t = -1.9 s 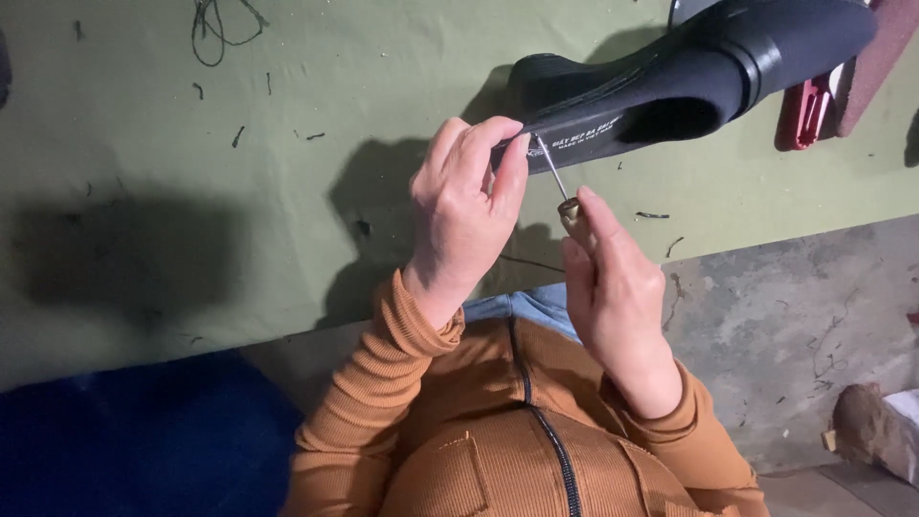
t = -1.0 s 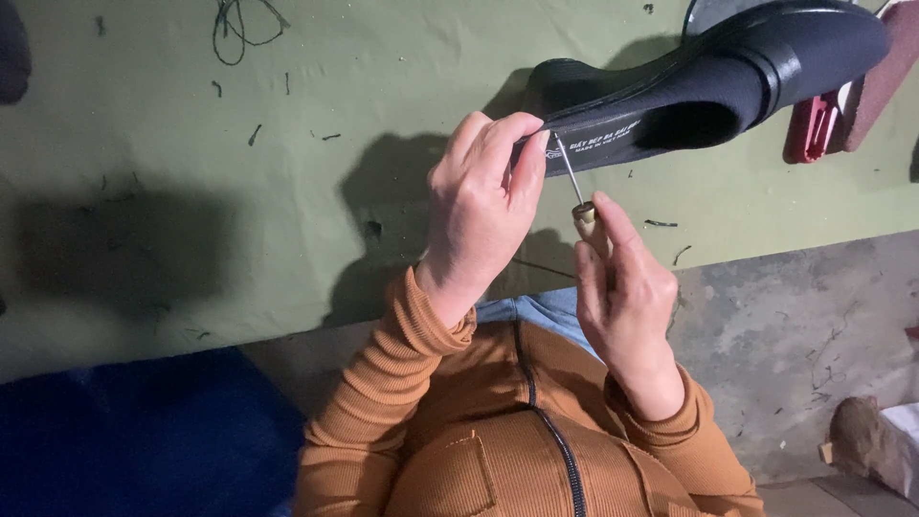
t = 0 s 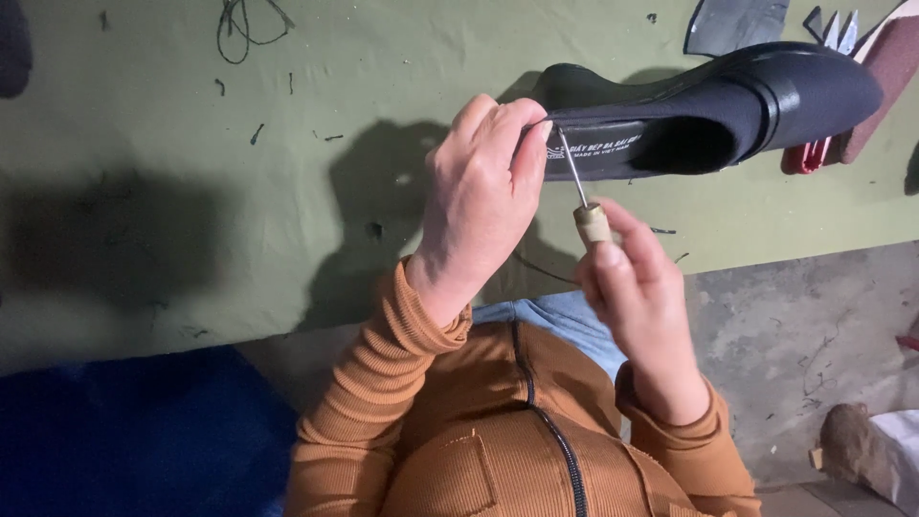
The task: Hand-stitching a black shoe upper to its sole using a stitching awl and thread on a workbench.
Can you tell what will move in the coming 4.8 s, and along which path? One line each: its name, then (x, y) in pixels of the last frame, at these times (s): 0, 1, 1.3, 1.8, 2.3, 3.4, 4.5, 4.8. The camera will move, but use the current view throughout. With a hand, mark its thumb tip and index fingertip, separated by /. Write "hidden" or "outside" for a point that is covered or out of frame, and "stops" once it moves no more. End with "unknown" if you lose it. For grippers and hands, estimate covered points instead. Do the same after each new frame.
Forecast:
black loafer shoe: (696, 115) (672, 106) (672, 105) (676, 124) (680, 140) (669, 141) stops
wooden-handled stitching awl: (590, 215) (588, 216) (566, 211) (565, 215) (558, 242) (559, 237) (570, 224) (559, 232)
black stitching thread: (540, 270) (546, 267) (541, 265) hidden hidden (524, 254) stops
left hand: (541, 121)/(544, 112) (533, 128)/(531, 120) (518, 131)/(515, 120) (518, 147)/(514, 128) (514, 168)/(515, 152) (509, 160)/(509, 144) stops
right hand: (607, 247)/(591, 206) (611, 246)/(565, 220) (555, 248)/(547, 226) (564, 237)/(561, 197) (580, 246)/(539, 233) (567, 249)/(549, 224) (562, 245)/(579, 210) (582, 244)/(541, 219)

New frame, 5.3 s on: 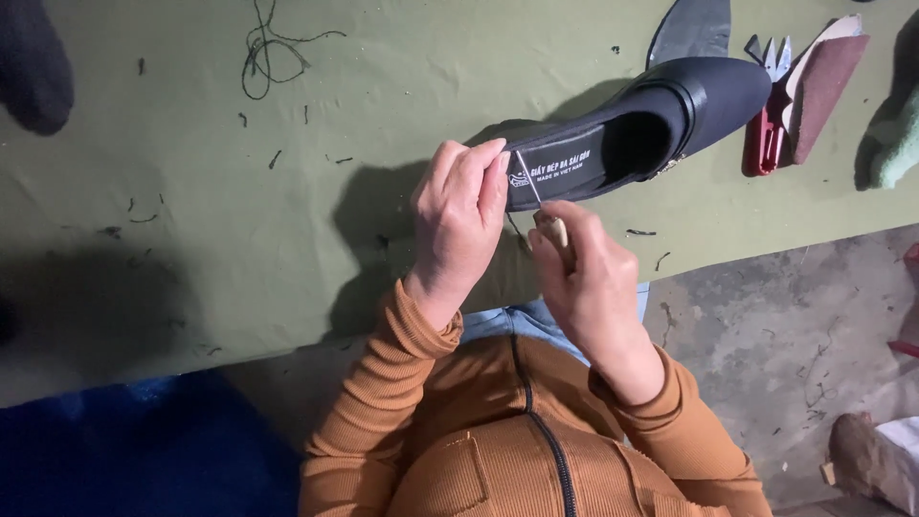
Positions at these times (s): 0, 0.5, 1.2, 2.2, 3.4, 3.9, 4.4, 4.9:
black loafer shoe: (635, 132) (635, 133) (628, 108) (625, 114) (631, 133) (602, 121) (615, 96) (612, 99)
wooden-handled stitching awl: (549, 220) (546, 238) (561, 231) (670, 166) (640, 177) (633, 93) (587, 197) (574, 184)
black stitching thread: (517, 231) (522, 238) (526, 242) (536, 257) (486, 199) (534, 251) (524, 243) (523, 247)
left hand: (500, 159)/(503, 142) (499, 157)/(502, 144) (500, 150)/(505, 132) (500, 182)/(505, 161) (467, 209)/(442, 166) (503, 162)/(495, 129) (499, 143)/(482, 89) (498, 153)/(493, 94)
right hand: (540, 236)/(549, 205) (568, 242)/(537, 222) (562, 247)/(559, 213) (635, 181)/(652, 136) (604, 183)/(630, 155) (602, 125)/(620, 75) (578, 218)/(591, 172) (577, 198)/(577, 163)

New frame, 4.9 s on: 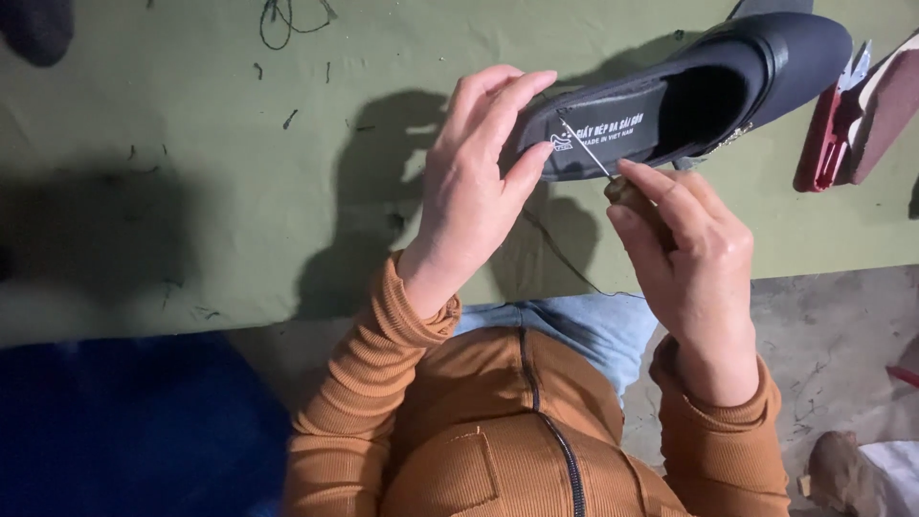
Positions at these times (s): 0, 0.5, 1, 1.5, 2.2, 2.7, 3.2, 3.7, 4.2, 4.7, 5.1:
black loafer shoe: (681, 98) (685, 94) (690, 93) (701, 100) (704, 112) (701, 117) (699, 113) (697, 109) (700, 103) (694, 111) (685, 108)
wooden-handled stitching awl: (619, 188) (624, 169) (647, 178) (640, 220) (632, 233) (623, 240) (605, 223) (609, 218) (605, 217) (590, 222) (586, 224)
black stitching thread: (554, 251) (558, 248) (565, 251) (559, 235) (564, 237) (562, 239) (561, 234) (569, 238) (572, 239) (560, 233) (551, 229)
left hand: (538, 144)/(546, 77) (541, 140)/(556, 68) (549, 132)/(560, 75) (577, 118)/(569, 99) (566, 112)/(561, 120) (556, 126)/(560, 141) (555, 130)/(561, 133) (559, 133)/(562, 133) (558, 133)/(561, 132) (558, 166)/(562, 159) (555, 166)/(556, 159)
right hand: (620, 204)/(626, 166) (621, 180)/(627, 146) (647, 194)/(651, 157) (640, 242)/(654, 211) (628, 249)/(637, 228) (624, 260)/(628, 229) (606, 241)/(603, 209) (618, 235)/(610, 201) (607, 232)/(607, 196) (580, 234)/(592, 197) (598, 239)/(579, 209)

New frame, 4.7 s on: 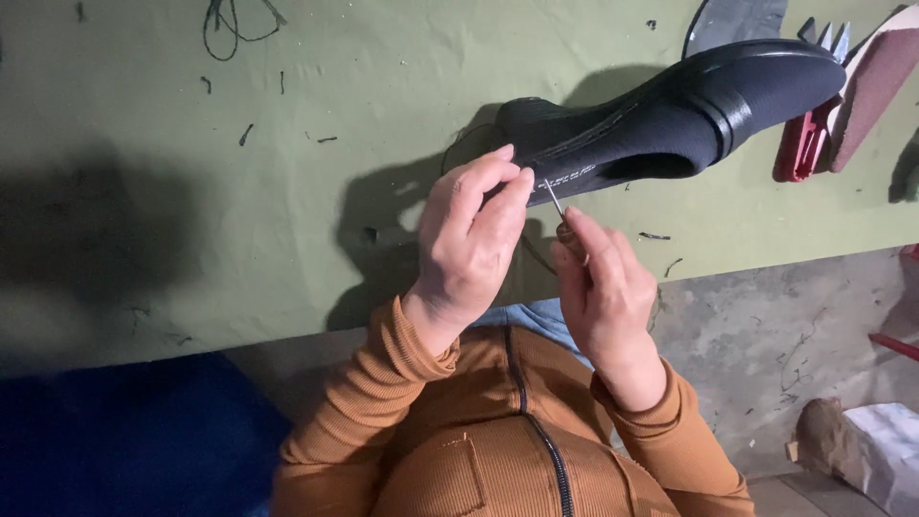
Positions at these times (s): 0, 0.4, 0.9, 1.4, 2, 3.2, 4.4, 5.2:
black loafer shoe: (668, 121) (658, 117) (661, 119) (666, 129) (664, 138) (663, 126) (672, 120) (644, 129)
black stitching thread: (534, 251) (525, 247) (526, 253) (542, 277) (456, 147) (505, 109) (556, 142) (441, 130)
left hand: (529, 181)/(532, 174) (526, 180)/(526, 173) (529, 187)/(532, 179) (532, 200)/(534, 199) (542, 213)/(542, 194) (479, 112)/(476, 139) (556, 139)/(561, 148) (510, 188)/(507, 179)
right hand: (558, 243)/(568, 206) (576, 249)/(556, 217) (573, 248)/(559, 217) (559, 253)/(564, 219) (566, 242)/(558, 203) (557, 234)/(555, 197) (558, 237)/(549, 203) (560, 237)/(565, 211)

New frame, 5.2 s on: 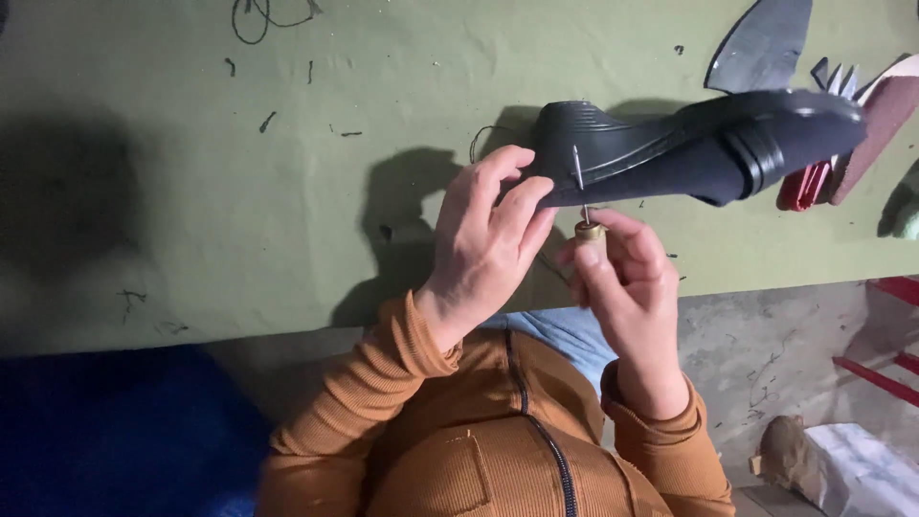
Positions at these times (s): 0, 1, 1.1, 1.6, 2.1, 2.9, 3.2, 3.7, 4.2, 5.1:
black loafer shoe: (689, 148) (693, 184) (697, 182) (703, 186) (689, 177) (681, 178) (681, 178) (689, 181) (693, 179) (693, 172)
wooden-handled stitching awl: (589, 230) (602, 250) (601, 250) (598, 268) (573, 283) (577, 266) stops
black stitching thread: (482, 132) (497, 142) (500, 140) (508, 140) (549, 264) (543, 252) (546, 256) (551, 265) (551, 265) (499, 141)
left hand: (546, 195)/(545, 186) (558, 216)/(559, 217) (568, 215)/(566, 208) (562, 199)/(554, 182) (552, 180)/(540, 165) (546, 192)/(542, 180) (548, 181)/(543, 176) (542, 184)/(542, 182) (548, 190)/(546, 184) (553, 193)/(555, 185)
right hand: (586, 246)/(591, 221) (587, 263)/(609, 242) (586, 265)/(608, 237) (611, 288)/(587, 251) (568, 297)/(580, 266) (572, 284)/(580, 251) (577, 282)/(583, 250) (579, 292)/(580, 257) (583, 285)/(583, 250) (579, 284)/(580, 246)

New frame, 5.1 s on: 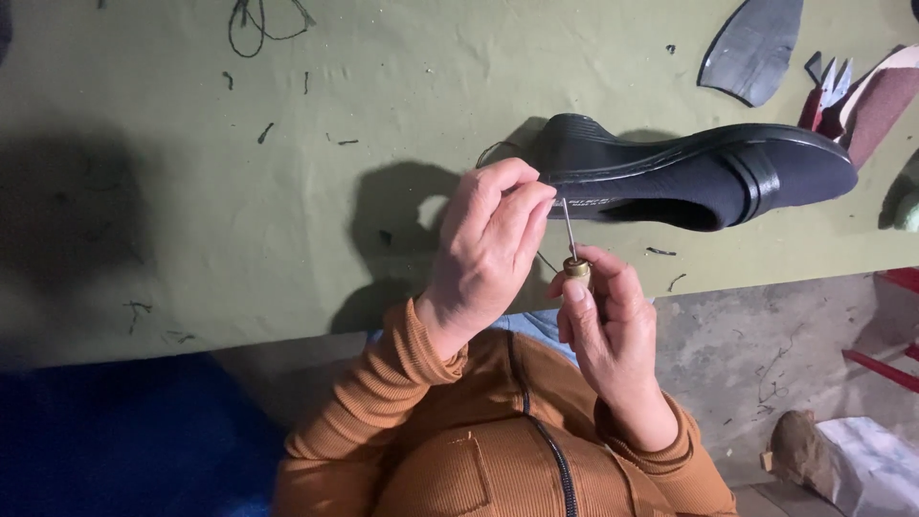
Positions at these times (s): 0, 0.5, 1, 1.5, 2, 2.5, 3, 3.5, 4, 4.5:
black loafer shoe: (682, 174) (681, 177) (689, 175) (707, 158) (713, 152) (718, 153) (712, 157) (706, 159) stops
wooden-handled stitching awl: (576, 267) (561, 266) (564, 261) (575, 252) (574, 251) (567, 247) (578, 235) (574, 240) stops
black stitching thread: (491, 148) (490, 146) (492, 146) (492, 150) (497, 150) (497, 155) (499, 151) (499, 149) (513, 153) (532, 186)
left hand: (545, 197)/(547, 189) (542, 204)/(544, 196) (545, 202)/(547, 193) (544, 198)/(548, 191) (546, 196)/(551, 188) (546, 196)/(547, 191) (566, 209)/(568, 201) (556, 225)/(550, 206) (507, 189)/(529, 171) (525, 183)/(528, 181)
right hand: (576, 286)/(576, 248) (556, 286)/(564, 251) (556, 273)/(572, 245) (567, 267)/(577, 239) (564, 265)/(575, 236) (555, 262)/(569, 232) (572, 247)/(583, 217) (575, 261)/(571, 217) (576, 259)/(575, 222) (576, 265)/(574, 227)

